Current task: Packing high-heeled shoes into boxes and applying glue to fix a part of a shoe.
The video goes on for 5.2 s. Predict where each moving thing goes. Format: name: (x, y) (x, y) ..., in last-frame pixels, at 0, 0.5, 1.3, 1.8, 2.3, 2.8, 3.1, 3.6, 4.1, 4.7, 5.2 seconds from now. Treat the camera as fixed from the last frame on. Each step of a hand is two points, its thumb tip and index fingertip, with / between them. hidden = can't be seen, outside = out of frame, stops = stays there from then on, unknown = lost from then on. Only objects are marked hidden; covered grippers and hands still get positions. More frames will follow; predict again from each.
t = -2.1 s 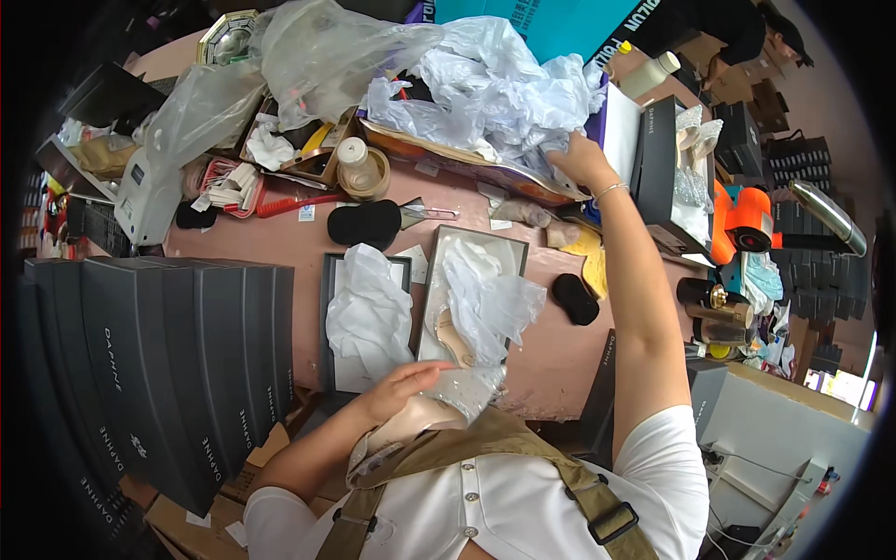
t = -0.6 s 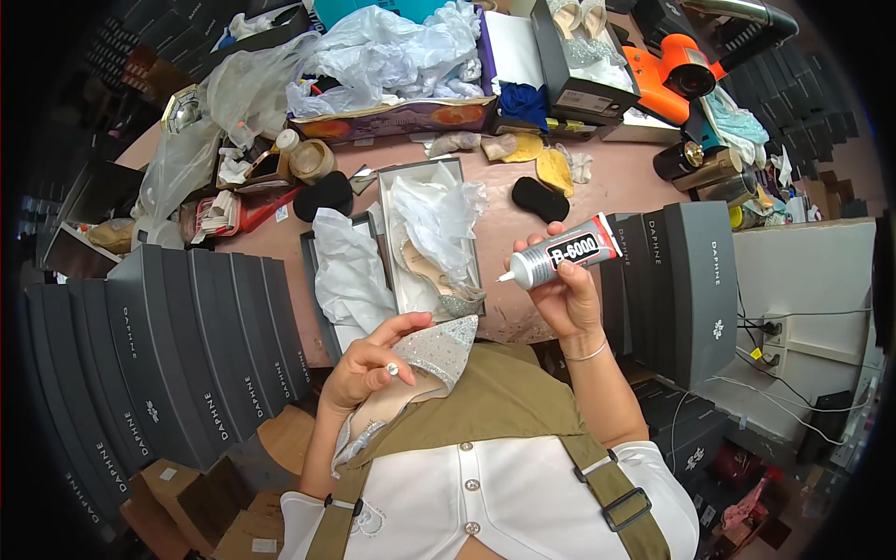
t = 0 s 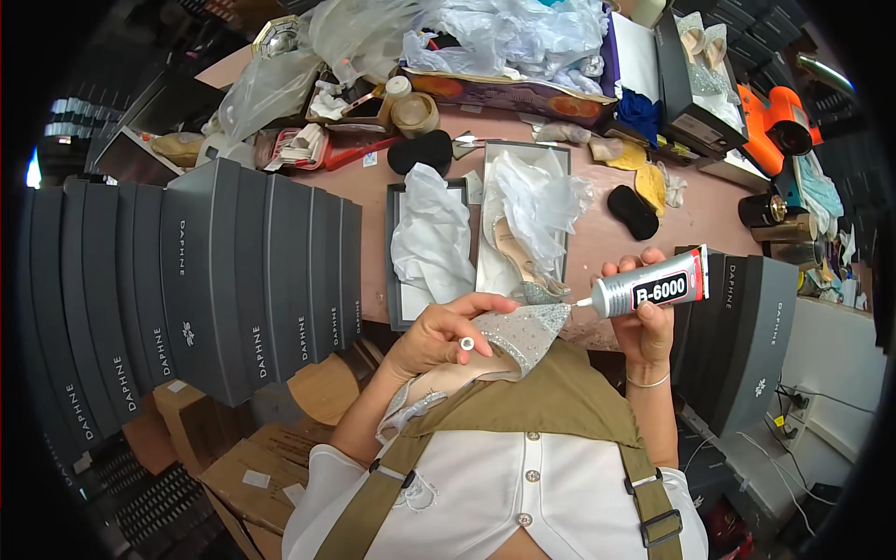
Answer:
silver rhinestone high-heeled shoe: (476, 360) (477, 357) (484, 343) (483, 344) (480, 344) (477, 344) (471, 349) (494, 360) stops
B-6000 glue tube: (650, 286) (656, 297) (666, 316) (662, 313) (662, 313) (667, 270) (635, 243) (578, 246) (579, 247) (590, 246) (591, 246)
small white glue cap: (466, 343) (466, 345) (468, 332) (468, 332) (464, 328) (461, 325) (454, 283) (512, 289) (518, 296) stops
right hand: (641, 307)/(646, 254) (647, 326)/(655, 266) (626, 333)/(659, 288) (620, 334)/(651, 289) (619, 332)/(650, 289) (662, 278)/(658, 248) (650, 240)/(627, 218) (584, 240)/(565, 226) (583, 243)/(565, 228) (589, 245)/(573, 228) (590, 245)/(576, 228)

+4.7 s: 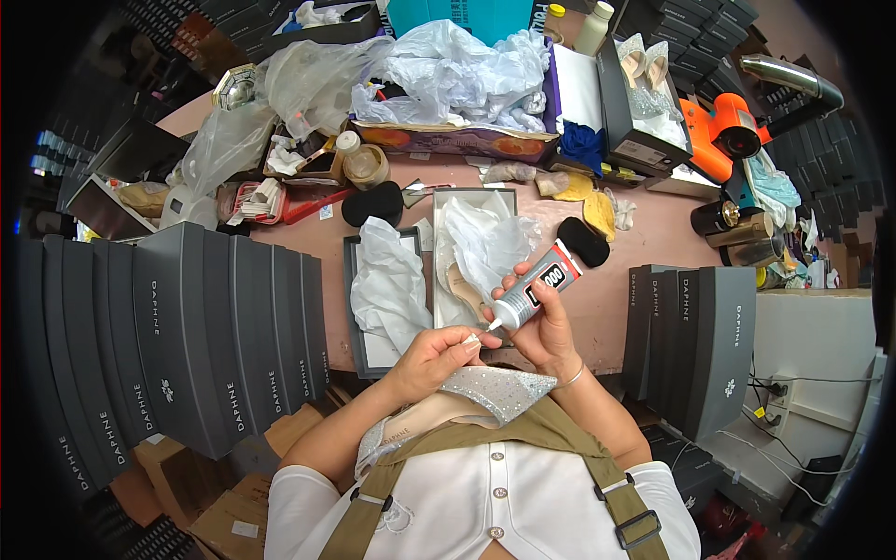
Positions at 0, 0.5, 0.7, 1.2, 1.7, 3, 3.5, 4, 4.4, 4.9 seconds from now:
silver rhinestone high-heeled shoe: (458, 402) (458, 403) (458, 403) (458, 404) (462, 403) (438, 340) (447, 345) (446, 343) (443, 343) (457, 310)
B-6000 glue tube: (536, 286) (537, 285) (540, 284) (554, 277) (520, 273) (522, 104) stops
small white glue cap: (472, 339) (475, 340) (475, 340) (473, 345) (478, 343) (508, 127) stops
left hand: (474, 347)/(496, 346) (477, 347)/(497, 348) (478, 346)/(496, 349) (480, 349)/(490, 352) (482, 349)/(489, 355) (454, 327)/(455, 303) (457, 332)/(460, 309) (454, 330)/(457, 310) (451, 327)/(451, 304) (448, 314)/(466, 293)
right hand: (536, 284)/(520, 269) (537, 284)/(522, 269) (538, 286)/(525, 268) (535, 283)/(530, 262) (499, 285)/(497, 259) (523, 196)/(524, 188) (549, 165)/(550, 159) (489, 210)/(473, 201) (489, 197)/(473, 188) (516, 237)/(497, 218)

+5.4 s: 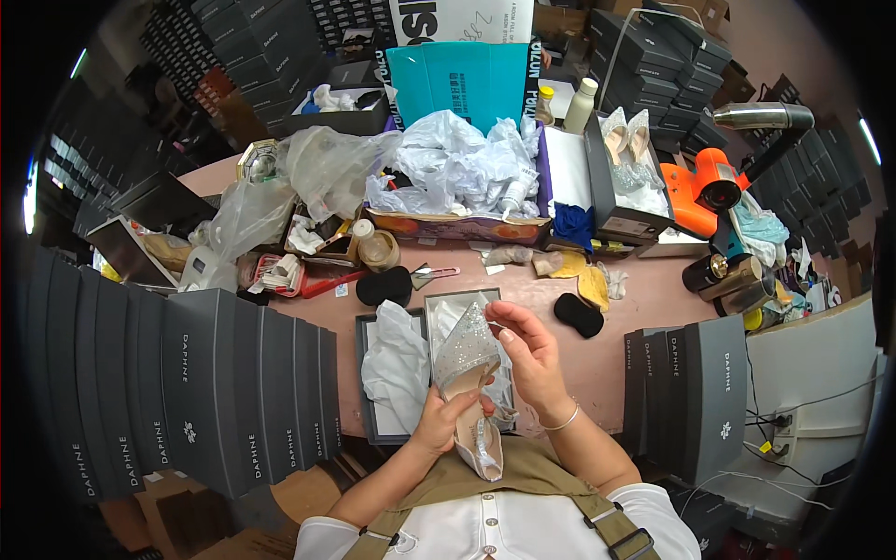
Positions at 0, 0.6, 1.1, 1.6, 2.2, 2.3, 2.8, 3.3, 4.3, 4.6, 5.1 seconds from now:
silver rhinestone high-heeled shoe: (468, 382) (471, 380) (470, 378) (469, 380) (465, 389) (465, 391) (462, 391) (459, 388) (459, 390) (453, 390) (434, 381)
right hand: (502, 334)/(494, 305) (498, 339)/(491, 311) (494, 337)/(489, 309) (491, 341)/(491, 306) (502, 339)/(494, 322) (501, 343)/(495, 329) (502, 349)/(501, 335) (503, 350)/(504, 336) (507, 355)/(506, 344) (519, 340)/(508, 333) (567, 345)/(556, 359)

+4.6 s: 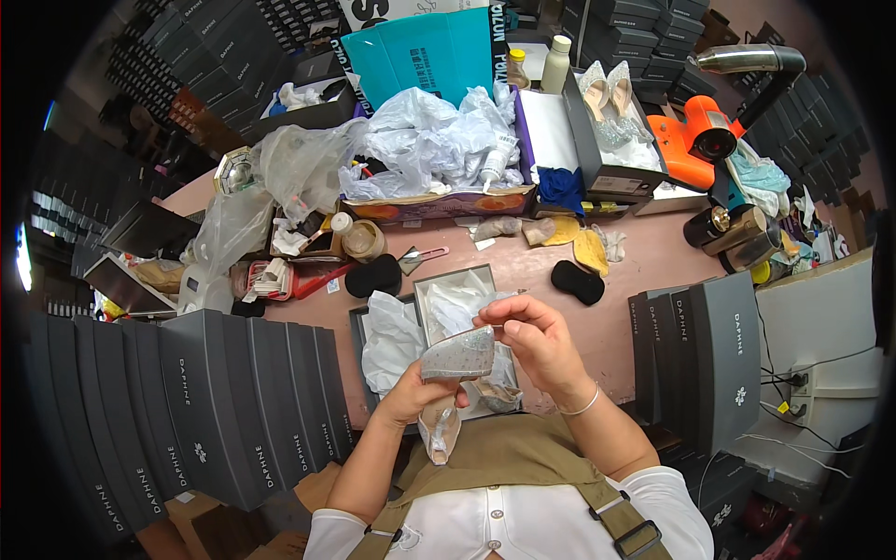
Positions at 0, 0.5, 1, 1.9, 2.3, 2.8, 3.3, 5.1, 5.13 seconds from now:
silver rhinestone high-heeled shoe: (449, 378) (430, 370) (396, 352) stops
silver rhinestone high-heeled shoe: (493, 391) (493, 391) (454, 367) (439, 370) (434, 391) (430, 398) (426, 415) (464, 340) (465, 339)
translucent white wrapping sheet: (491, 311) (491, 311) (491, 311) (491, 311) hidden hidden hidden (500, 288) (503, 284)
left hand: (455, 390)/(466, 358) (434, 377)/(431, 343) (395, 347)/(406, 345) (455, 359)/(461, 344) (452, 388)/(463, 384) (446, 403)/(463, 397) (443, 413)/(455, 397) (464, 345)/(475, 340) (469, 345)/(478, 338)
right hand: (507, 322)/(495, 315) (564, 319)/(553, 334) (478, 400)/(480, 388) (499, 372)/(499, 343) (477, 391)/(462, 371) (469, 375)/(462, 330) (472, 407)/(457, 366) (506, 281)/(503, 266) (518, 266)/(514, 252)

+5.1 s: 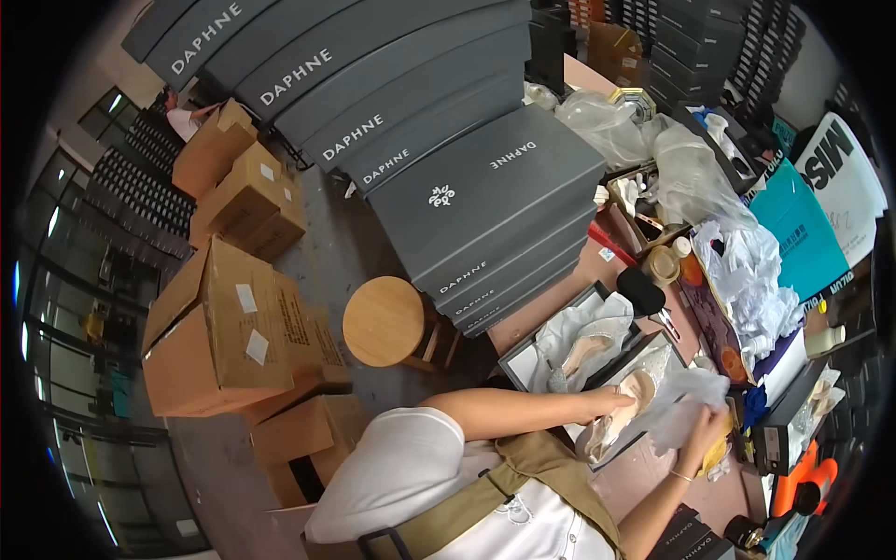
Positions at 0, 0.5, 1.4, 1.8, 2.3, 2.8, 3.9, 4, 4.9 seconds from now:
silver rhinestone high-heeled shoe: (627, 396) (635, 386) (650, 396) stops
translucent white wrapping sheet: (682, 403) (670, 451) (614, 406) (626, 392) (673, 412) (659, 429) (563, 445) (565, 444) (596, 407)
left hand: (634, 404)/(634, 406) (646, 399)/(661, 349) (563, 294)/(588, 309) (621, 358)/(628, 358) (673, 388)/(675, 390) (650, 418)/(660, 418) (524, 418)/(525, 407) (530, 411)/(532, 401) (592, 364)/(599, 358)
right hand: (697, 407)/(704, 397) (672, 437)/(673, 416) (640, 462)/(638, 463) (609, 458)/(599, 453) (632, 413)/(647, 392) (670, 449)/(690, 433) (592, 468)/(596, 447) (599, 469)/(604, 453) (608, 423)/(614, 416)

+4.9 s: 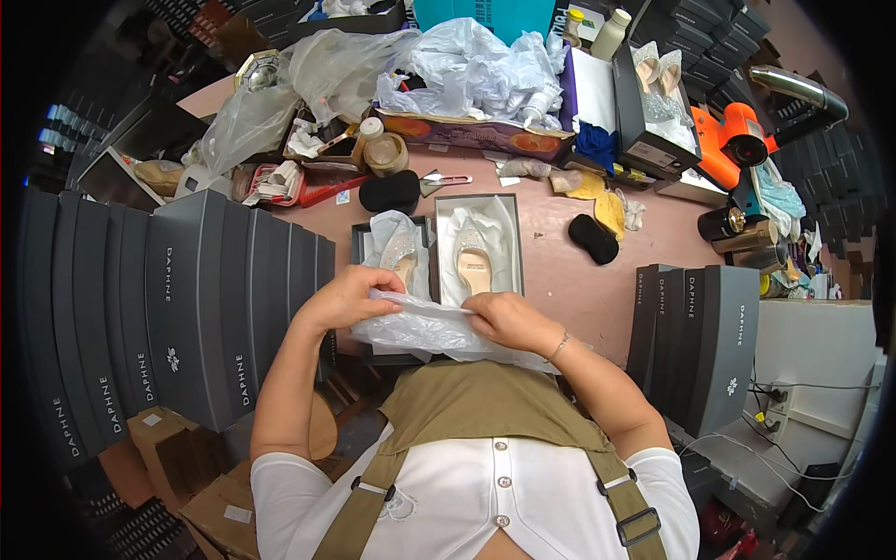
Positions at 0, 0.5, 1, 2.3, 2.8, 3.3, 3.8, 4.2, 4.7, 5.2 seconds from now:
silver rhinestone high-heeled shoe: (473, 263) (473, 263) (473, 263) (478, 276) (463, 373) (471, 381) (475, 359) (471, 341) (454, 355) (464, 350)
translucent white wrapping sheet: (441, 329) (455, 317) (441, 313) (542, 255) (443, 279) (460, 298) (463, 297) (465, 290) (468, 353) (474, 343)
left hand: (394, 308)/(396, 297) (378, 288)/(379, 280) (391, 290)/(395, 269) (482, 293)/(484, 297) (447, 302)/(485, 308) (479, 356)/(491, 317) (477, 341)/(488, 307) (461, 331)/(480, 300) (467, 323)/(475, 289) (464, 326)/(474, 294)
right hand: (472, 321)/(472, 307) (569, 331)/(567, 310) (477, 308)/(465, 292) (566, 280)/(559, 248) (487, 322)/(464, 283) (526, 331)/(518, 321) (533, 300)/(526, 306) (540, 289)/(525, 280) (543, 355)/(521, 308) (497, 365)/(502, 361)

